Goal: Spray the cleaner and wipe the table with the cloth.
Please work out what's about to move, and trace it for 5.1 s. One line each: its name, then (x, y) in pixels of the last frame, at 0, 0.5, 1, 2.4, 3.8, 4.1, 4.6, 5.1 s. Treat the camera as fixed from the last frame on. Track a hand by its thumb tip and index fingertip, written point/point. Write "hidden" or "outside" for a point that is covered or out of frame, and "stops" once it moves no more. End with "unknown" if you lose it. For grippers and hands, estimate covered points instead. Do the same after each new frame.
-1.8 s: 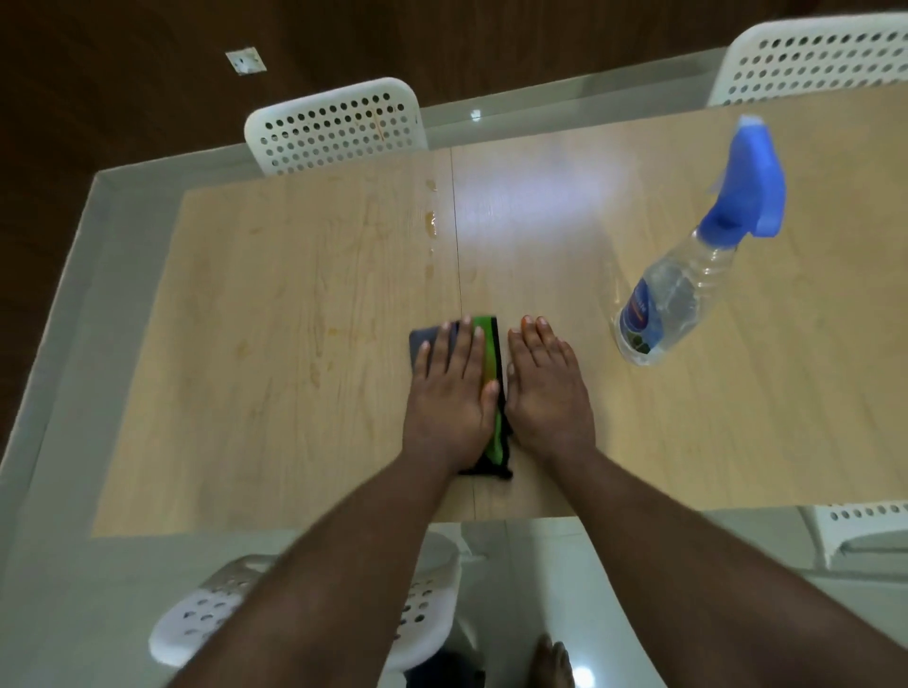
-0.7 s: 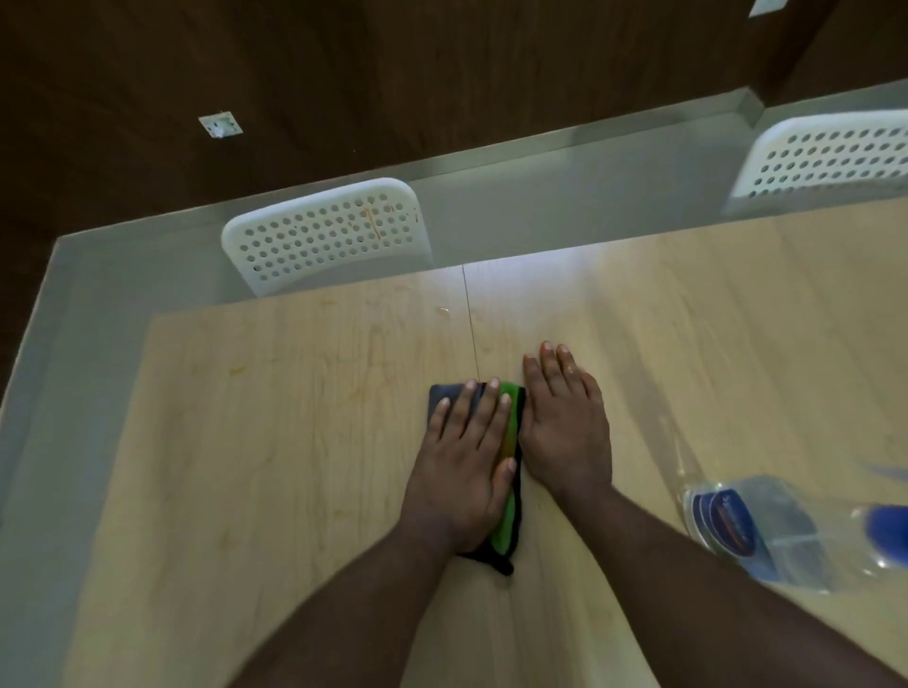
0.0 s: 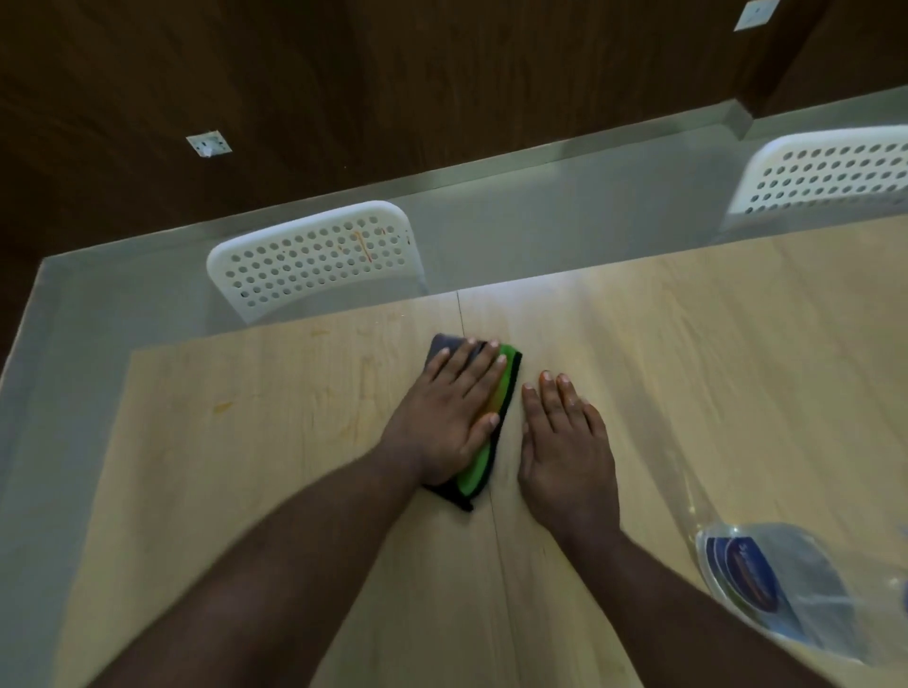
green and grey cleaning cloth: (467, 418) (454, 443) (436, 437) outside outside (422, 558) (368, 487) (379, 447)
left hand: (495, 412)/(496, 353) (489, 430)/(473, 372) (458, 412)/(425, 367) outside/(496, 601) outside/(433, 641) (456, 543)/(427, 477) (395, 468)/(378, 411) (407, 434)/(398, 375)
right hand: (531, 428)/(535, 384) (521, 431)/(523, 388) (508, 440)/(503, 399) (523, 602)/(514, 532) (523, 612)/(514, 542) (524, 594)/(515, 534) (451, 422)/(451, 381) (449, 421)/(451, 377)

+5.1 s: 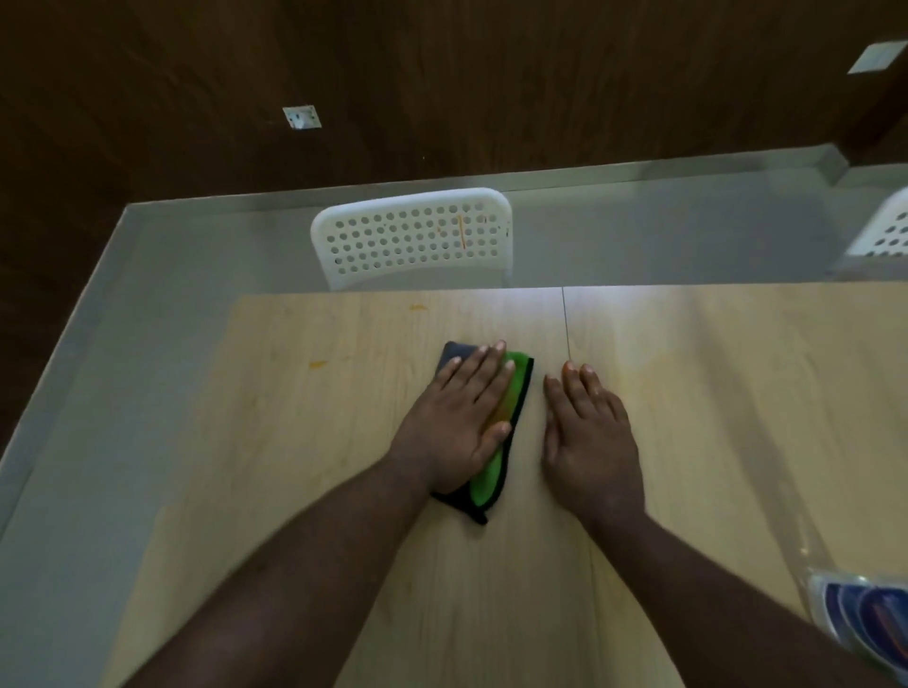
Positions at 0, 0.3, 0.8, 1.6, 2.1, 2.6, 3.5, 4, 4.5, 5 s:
green and grey cleaning cloth: (477, 428) (470, 342) (455, 346) (484, 563) (484, 631) (446, 655) outside (467, 673) outside outside
left hand: (507, 420)/(504, 360) (503, 326)/(487, 280) (484, 330)/(468, 284) (522, 553)/(513, 477) (524, 620)/(502, 536) (484, 643)/(453, 557) outside (503, 646)/(462, 570) outside outside
right hand: (552, 415)/(556, 372) (552, 416)/(556, 371) (547, 412)/(554, 371) (551, 431)/(553, 393) (547, 636)/(541, 568) (551, 642)/(544, 568) (548, 664)/(542, 579) (550, 658)/(542, 579) outside/(464, 670) outside

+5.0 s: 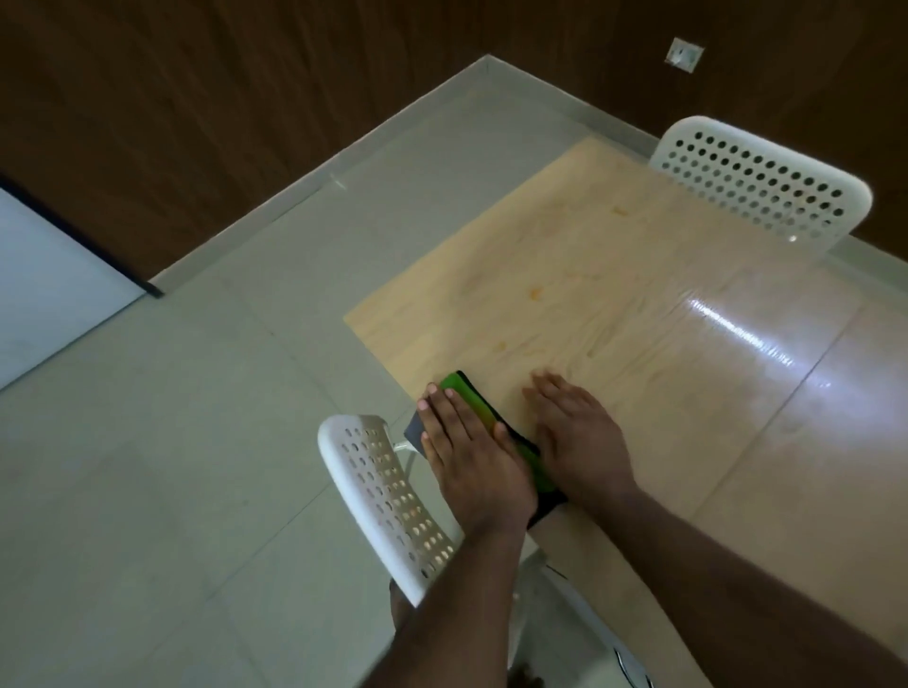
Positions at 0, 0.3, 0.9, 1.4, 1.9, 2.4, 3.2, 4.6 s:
green and grey cleaning cloth: (485, 450) (411, 369) (384, 340) (394, 352) (406, 390) (382, 315) (383, 301) (558, 178)
left hand: (490, 426)/(442, 397) (416, 350)/(372, 332) (385, 318)/(346, 305) (401, 330)/(360, 312) (421, 367)/(389, 335) (400, 300)/(388, 260) (404, 296)/(409, 255) (576, 166)/(578, 140)
right hand: (539, 423)/(531, 395) (472, 369)/(459, 355) (447, 352)/(435, 334) (441, 348)/(432, 329) (443, 347)/(432, 326) (451, 298)/(465, 279) (465, 260)/(484, 246) (570, 190)/(592, 180)

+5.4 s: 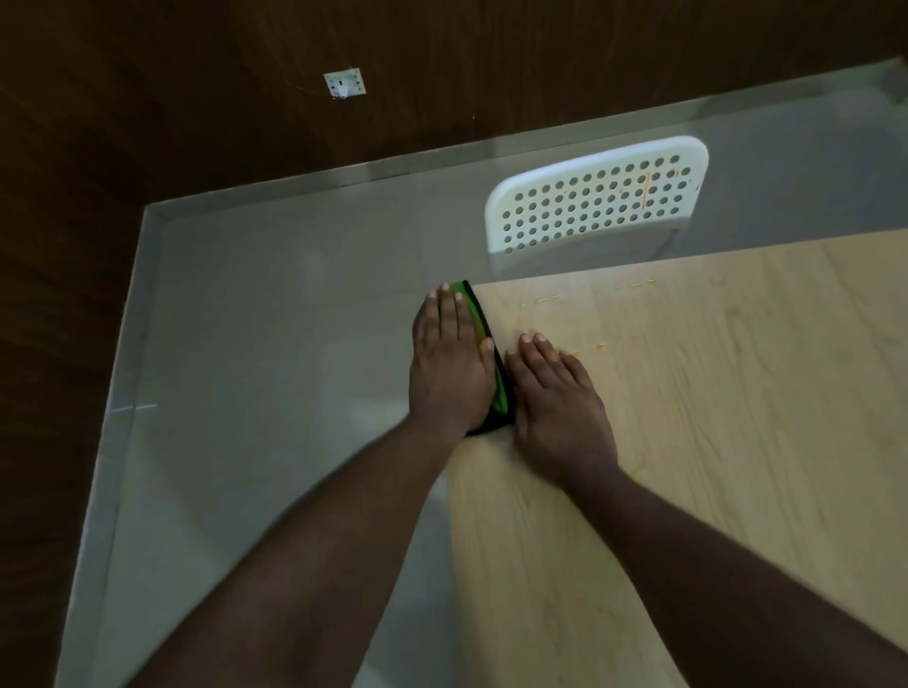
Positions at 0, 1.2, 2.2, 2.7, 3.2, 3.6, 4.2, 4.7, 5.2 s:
green and grey cleaning cloth: (467, 359) (473, 359) (468, 360) (484, 449) (506, 542) (505, 497) (509, 576) (519, 653) (499, 453)
left hand: (482, 337)/(449, 299) (508, 343)/(489, 294) (501, 346)/(478, 298) (519, 434)/(503, 373) (545, 525)/(521, 456) (542, 482)/(503, 421) (545, 561)/(499, 495) (563, 631)/(529, 554) (535, 433)/(502, 378)
right hand: (517, 391)/(516, 345) (542, 378)/(560, 338) (577, 406)/(577, 357) (580, 406)/(586, 358) (586, 421)/(588, 372) (657, 550)/(642, 486) (658, 558)/(641, 493) (663, 565)/(647, 495) (636, 403)/(629, 353)

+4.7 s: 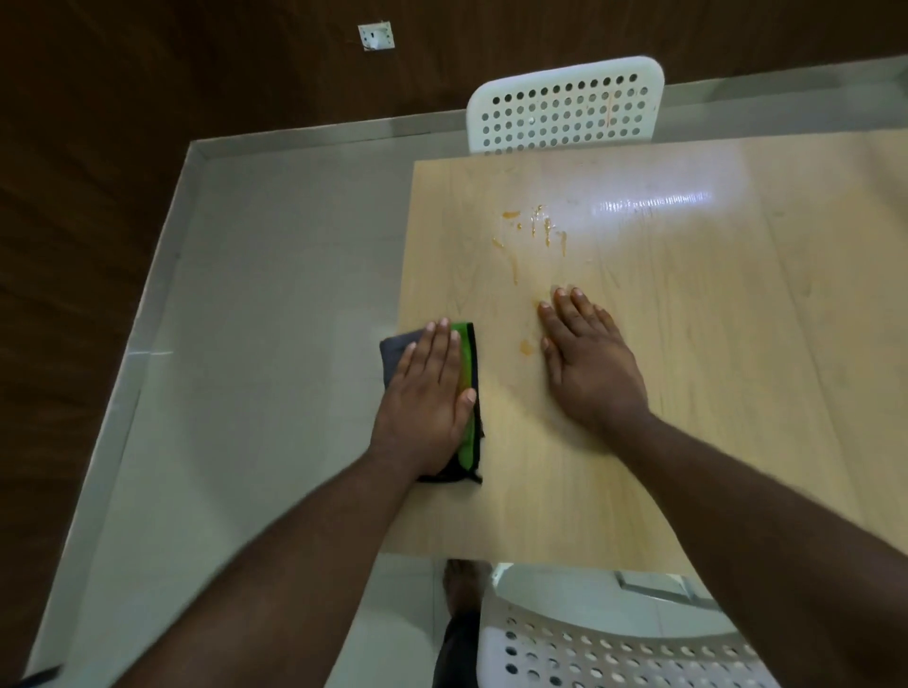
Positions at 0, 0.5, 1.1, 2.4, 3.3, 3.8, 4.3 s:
green and grey cleaning cloth: (433, 403) (443, 275) (491, 227) (509, 310) (444, 405) (490, 507) (502, 353)
left hand: (468, 389)/(452, 335) (472, 258)/(454, 219) (523, 214)/(511, 171) (543, 300)/(531, 249) (477, 390)/(457, 340) (525, 489)/(505, 427) (536, 333)/(503, 289)
right hand: (548, 337)/(549, 298) (553, 235)/(556, 204) (558, 221)/(559, 192) (567, 226)/(567, 204) (607, 332)/(601, 297) (610, 334)/(603, 301) (605, 329)/(603, 291)

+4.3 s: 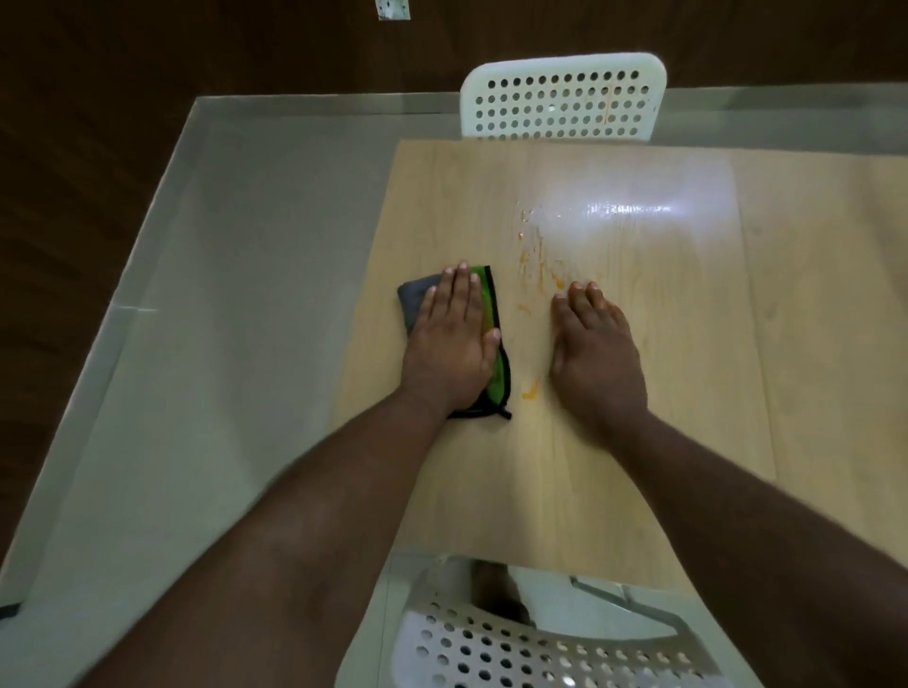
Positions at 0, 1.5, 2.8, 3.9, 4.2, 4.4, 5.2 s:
green and grey cleaning cloth: (455, 343) (519, 188) (492, 336) (502, 503) (507, 377) (534, 341) (531, 209)
left hand: (490, 327)/(464, 279) (555, 173)/(532, 134) (524, 319)/(491, 276) (535, 489)/(522, 423) (544, 361)/(516, 309) (572, 326)/(547, 272) (566, 191)/(545, 148)
right hand: (559, 330)/(564, 291) (598, 230)/(604, 205) (643, 347)/(636, 311) (640, 348)/(636, 312) (639, 347)/(637, 308) (638, 345)/(633, 311) (638, 256)/(634, 229)

